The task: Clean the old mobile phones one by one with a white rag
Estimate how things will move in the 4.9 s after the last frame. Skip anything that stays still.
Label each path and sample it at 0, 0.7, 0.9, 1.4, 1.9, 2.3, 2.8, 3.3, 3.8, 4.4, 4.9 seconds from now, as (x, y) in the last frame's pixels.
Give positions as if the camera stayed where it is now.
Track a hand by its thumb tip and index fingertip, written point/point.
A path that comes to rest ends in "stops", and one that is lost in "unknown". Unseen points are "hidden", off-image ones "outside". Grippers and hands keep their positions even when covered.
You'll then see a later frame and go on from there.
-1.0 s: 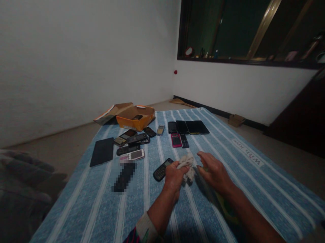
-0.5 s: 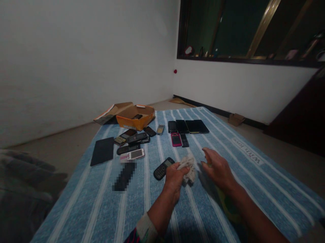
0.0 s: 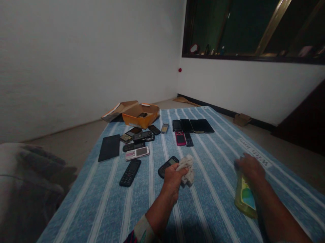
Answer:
white rag: (186, 170) (183, 172) (185, 169) (169, 168) (170, 167) (167, 168) (166, 170) (170, 164) (175, 165) (176, 170) (170, 165)
black keypad phone with a gray screen: (167, 167) (167, 167) (167, 167) (165, 172) (165, 173) (163, 173) (164, 172) (165, 171) (166, 169) (168, 169) (163, 173)
left hand: (189, 169)/(189, 165) (186, 172)/(185, 167) (181, 172)/(178, 166) (165, 178)/(163, 171) stops
right hand: (238, 159)/(240, 156) (183, 171)/(180, 167) (186, 162)/(185, 162) (173, 171)/(170, 172) (172, 171)/(168, 174) (169, 169)/(166, 173) (168, 168)/(166, 171) (173, 165)/(168, 167) (172, 175)/(167, 178) (178, 172)/(171, 174) (166, 175)/(159, 174)

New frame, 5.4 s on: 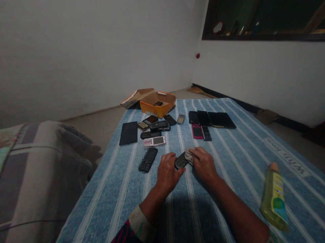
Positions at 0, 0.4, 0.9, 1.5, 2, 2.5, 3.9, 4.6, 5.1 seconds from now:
white rag: (189, 157) (190, 160) (181, 162) (181, 160) (182, 160) (184, 161) (189, 165) (189, 167) (187, 169)
left hand: (181, 168)/(180, 161) (181, 167)/(180, 161) (181, 167)/(180, 161) (181, 167)/(180, 161) (180, 167)/(179, 161) (180, 167)/(179, 161) (185, 174)/(182, 167) (180, 165)/(194, 156) (178, 165)/(185, 152)
right hand: (193, 156)/(185, 154) (188, 166)/(184, 169) (187, 160)/(180, 160) (184, 160)/(181, 163) (182, 162)/(179, 165) (183, 166)/(181, 169) (191, 168)/(186, 169) (190, 174)/(183, 176) (193, 172)/(183, 173)

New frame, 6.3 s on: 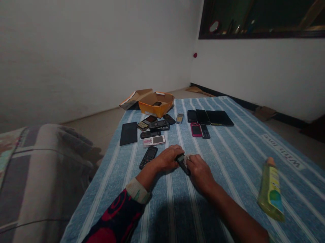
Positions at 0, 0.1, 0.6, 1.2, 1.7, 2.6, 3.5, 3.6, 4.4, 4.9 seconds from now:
white rag: (187, 161) (186, 162) (186, 162) (190, 161) (191, 157) (195, 158) (186, 160) (186, 160) (185, 159) (191, 157)
left hand: (177, 164)/(184, 160) (177, 165)/(182, 160) (180, 168)/(182, 160) (181, 167)/(179, 160) stops
right hand: (188, 166)/(185, 168) (185, 166)/(183, 169) (188, 167)/(185, 167) (195, 161)/(187, 159) (188, 166)/(186, 168) (199, 165)/(194, 167) (190, 161)/(187, 163) (189, 162)/(186, 164) (190, 163)/(186, 164) (193, 162)/(189, 162)

